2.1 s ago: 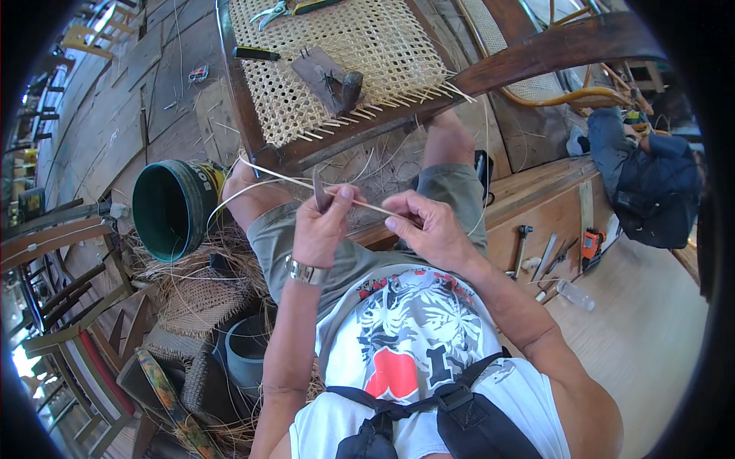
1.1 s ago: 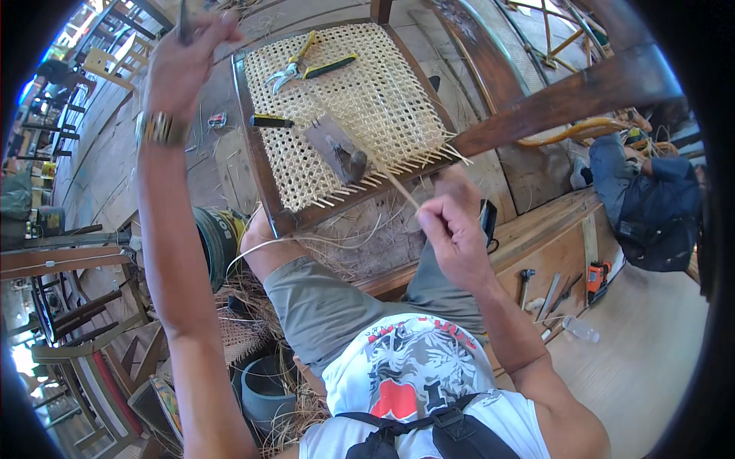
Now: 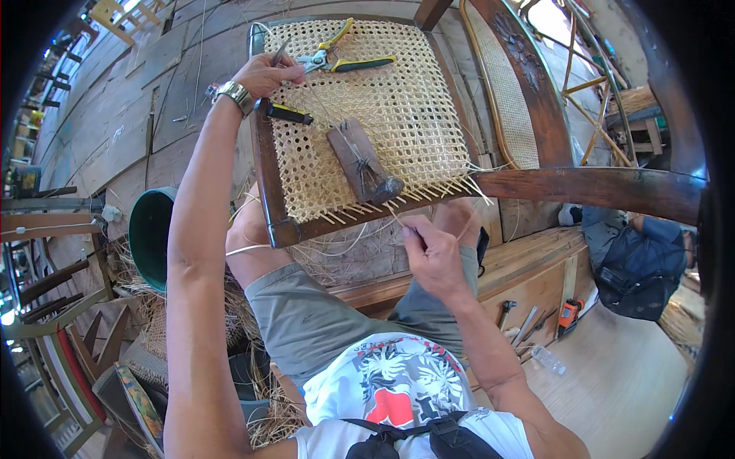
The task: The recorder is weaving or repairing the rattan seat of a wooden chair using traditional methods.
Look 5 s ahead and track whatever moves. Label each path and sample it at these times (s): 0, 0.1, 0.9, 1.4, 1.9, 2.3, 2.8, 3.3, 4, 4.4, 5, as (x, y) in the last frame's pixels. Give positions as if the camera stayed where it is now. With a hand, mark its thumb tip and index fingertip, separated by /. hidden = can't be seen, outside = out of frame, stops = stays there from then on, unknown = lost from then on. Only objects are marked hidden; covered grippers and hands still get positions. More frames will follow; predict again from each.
long rattan strand: (345, 140) (349, 141) (352, 134) (367, 134) (375, 133) (359, 131) (353, 133) (349, 121) (405, 230) (417, 274) (393, 216)
steel knife: (279, 54) (284, 57) (305, 55) (327, 53) (355, 82) (342, 83) (342, 116) (342, 150) (350, 146) (354, 146) (359, 152)
left hand: (305, 67)/(299, 71) (309, 73)/(297, 75) (325, 77)/(323, 81) (350, 71)/(349, 75) (374, 100)/(367, 106) (360, 98)/(360, 104) (340, 106)/(317, 103) (333, 159)/(327, 158) (343, 149)/(327, 152) (345, 149)/(337, 150) (351, 153)/(340, 155)
right hand: (408, 232)/(404, 224) (409, 233)/(404, 229) (400, 232)/(396, 227) (402, 235)/(398, 228) (404, 237)/(400, 230) (405, 235)/(401, 228) (408, 235)/(405, 231) (405, 231)/(398, 231) (439, 284)/(437, 288) (490, 322)/(490, 296) (401, 234)/(401, 236)

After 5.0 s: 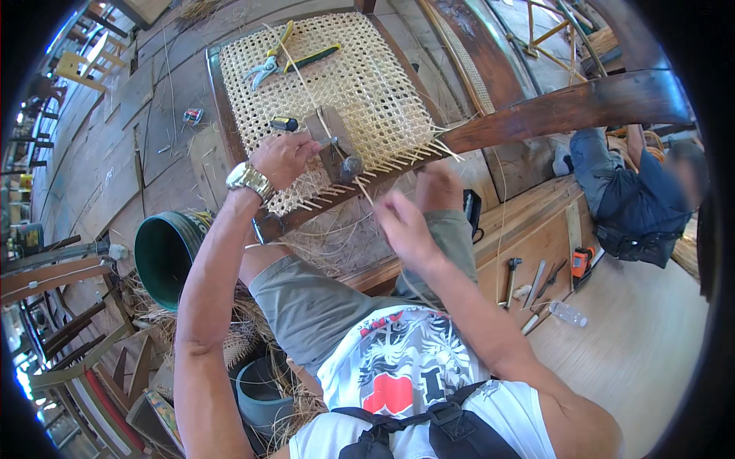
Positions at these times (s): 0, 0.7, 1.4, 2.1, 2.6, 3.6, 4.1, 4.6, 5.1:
long rattan strand: (367, 197) (389, 238) (365, 181) (419, 221) (373, 195) (388, 261) (375, 253) (389, 284) (417, 278)
steel knife: (323, 145) (322, 142) (314, 150) (308, 150) (306, 149) (311, 245) (258, 239) (237, 265) (292, 247)
wooden block tool with blades and knob: (334, 145) (334, 144) (324, 150) stops
left hand: (315, 147)/(306, 152) (313, 148)/(307, 148) (305, 156)/(298, 155) (301, 155)/(290, 157) (300, 156)/(293, 154) (341, 237)/(346, 238) (283, 227)/(286, 226) (252, 249)/(254, 240) (317, 241)/(321, 236)
right hand: (378, 212)/(379, 215) (386, 135)/(383, 117) (365, 190)/(367, 192) (442, 199)/(439, 189) (396, 211)/(397, 219) (432, 279)/(430, 284) (446, 269)/(443, 273) (476, 231)/(472, 220) (390, 119)/(395, 101)

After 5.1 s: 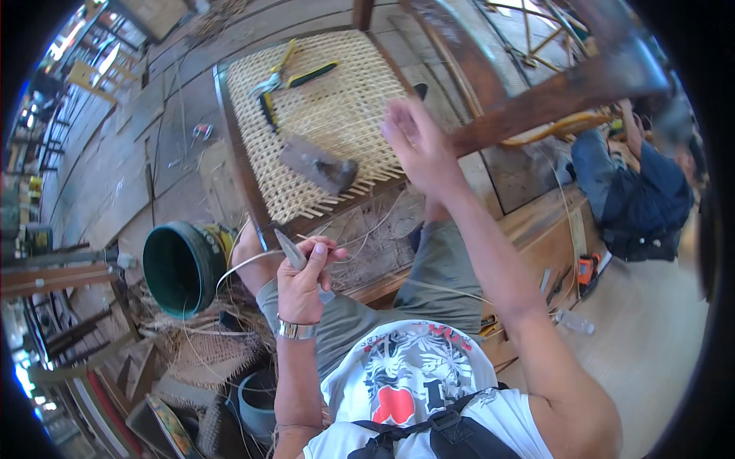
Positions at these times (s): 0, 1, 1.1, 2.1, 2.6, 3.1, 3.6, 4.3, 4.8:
long rattan strand: (413, 282) (339, 295) (343, 295) (340, 316) (316, 313) (278, 301) (341, 283) (351, 259) (353, 261)
steel knife: (292, 251) (256, 281) (257, 279) (301, 297) (246, 314) (232, 309) (230, 296) (137, 301) (124, 301)
yellow-handled pruning shears: (276, 80) (488, 130) (496, 156) (357, 291) (238, 195) (267, 165) stops
left hand: (316, 246)/(320, 242) (280, 267)/(285, 268) (280, 266)/(285, 267) (330, 292)/(334, 293) (270, 303)/(271, 305) (253, 295)/(255, 301) (255, 285)/(255, 290) (163, 287)/(165, 283) (136, 284)/(142, 282)
right hand: (384, 127)/(390, 109) (559, 138)/(504, 122) (563, 174)/(508, 146) (361, 315)/(350, 295) (230, 228)/(255, 182) (262, 269)/(264, 248) (418, 270)/(421, 274) (476, 242)/(479, 247) (493, 249)/(489, 251)

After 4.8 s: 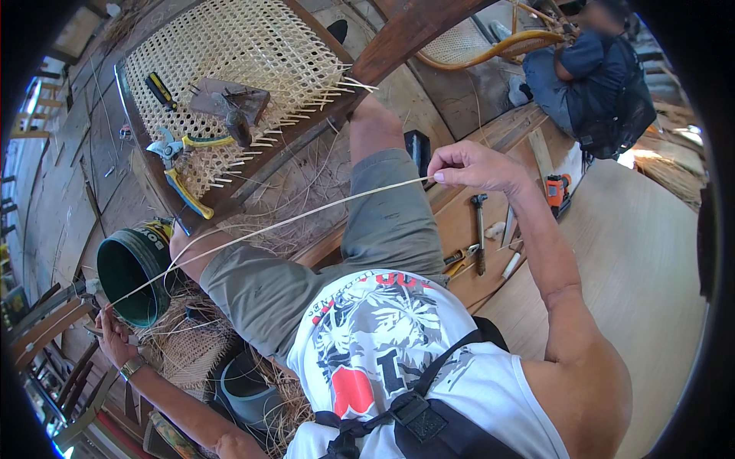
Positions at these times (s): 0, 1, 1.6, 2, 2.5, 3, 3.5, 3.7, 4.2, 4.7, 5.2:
long rattan strand: (276, 225) (252, 225) (320, 217) (342, 179) (330, 237) (353, 226) (272, 229) (230, 255) (189, 264) (269, 262) (269, 270)
steel knife: (95, 332) (77, 309) (134, 313) (213, 313) (372, 297) (249, 317) (258, 264) (233, 293) (232, 319) (240, 284) (228, 106)
blue sponge: (197, 313) (197, 313) (197, 313) (197, 313) (197, 313) (197, 313) (197, 313) (197, 313) (197, 313) (202, 315) (209, 337)
left hand: (100, 311)/(105, 306) (62, 301)/(55, 301) (213, 282)/(213, 283) (119, 274)/(118, 280) (374, 295)/(367, 302) (254, 310)/(250, 322) (257, 263)/(278, 276) (226, 287)/(249, 297) (201, 302)/(213, 294) (209, 304)/(209, 305) (208, 336)/(211, 339)
right hand: (436, 178)/(433, 181) (409, 170)/(409, 170) (404, 178)/(402, 175) (512, 145)/(516, 139) (340, 209)/(317, 228) (480, 90)/(479, 98) (354, 226)/(343, 210) (284, 317)/(270, 294) (266, 315)/(268, 310) (270, 284)/(278, 283) (263, 121)/(263, 122)

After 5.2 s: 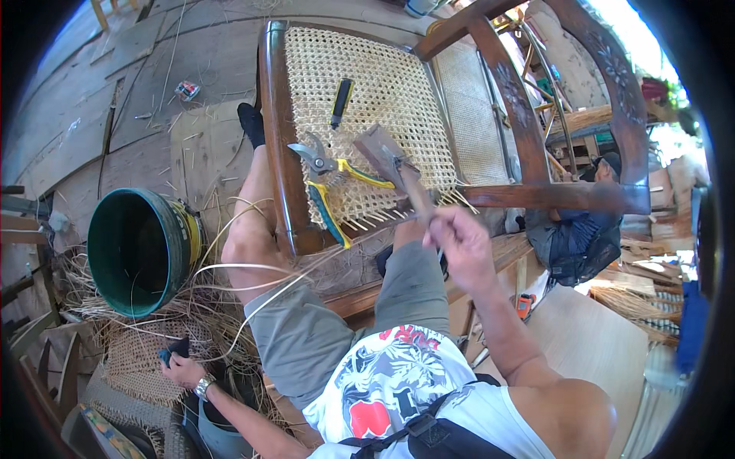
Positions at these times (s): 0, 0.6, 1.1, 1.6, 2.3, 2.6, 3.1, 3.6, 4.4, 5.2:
long rattan strand: (258, 308) (241, 359) (141, 327) (114, 308) (163, 320) (147, 303) (162, 353) (150, 314) (165, 333) (87, 354)
steel knife: (418, 197) (398, 149) stops
blue sponge: (173, 352) (159, 366) (173, 383) (192, 354) (169, 368) (162, 353) (156, 310) (112, 144) (147, 235) (117, 364)
left hand: (174, 351)/(174, 355) (172, 377)/(173, 377) (173, 398)/(174, 392) (140, 373)/(150, 373) (165, 377)/(173, 387) (182, 374)/(197, 380) (192, 431)/(174, 430) (197, 405)/(193, 401) (174, 403)/(193, 403) (45, 333)/(52, 320)
right hand: (433, 223)/(427, 221) (442, 147)/(440, 142) (188, 383)/(152, 368) (188, 360)/(179, 335) (176, 373)/(161, 359) (148, 347)/(149, 342) (145, 290)/(140, 295) (101, 137)/(100, 155) (149, 214)/(150, 221) (129, 385)/(124, 372)

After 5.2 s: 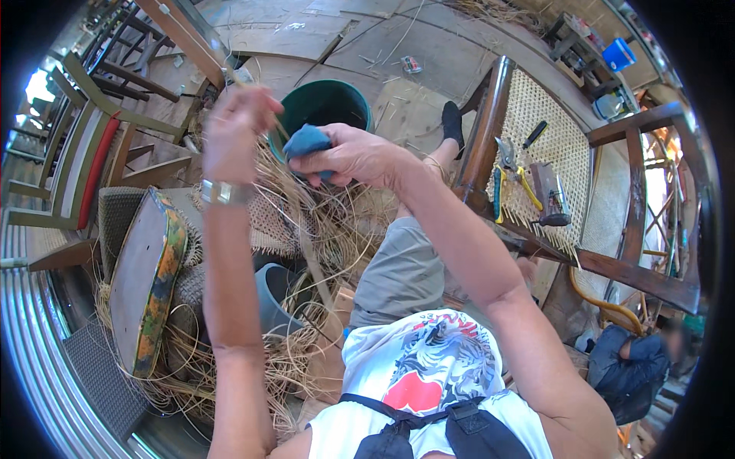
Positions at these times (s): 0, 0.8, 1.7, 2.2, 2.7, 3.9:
long rattan strand: (279, 129) (328, 106) (326, 119) (325, 151) hidden (433, 222)
blue sponge: (308, 147) (430, 93) (420, 143) (378, 162) (413, 178) (351, 212)
left hand: (255, 90)/(267, 92) (100, 188)/(98, 203) (76, 174)/(65, 172) (278, 150)/(275, 161) (85, 188)/(86, 193) (305, 153)/(302, 156)
right hand: (295, 169)/(294, 164) (413, 113)/(409, 83) (426, 151)/(419, 130) (386, 171)/(371, 143) (403, 186)/(403, 161) (497, 284)/(489, 279)

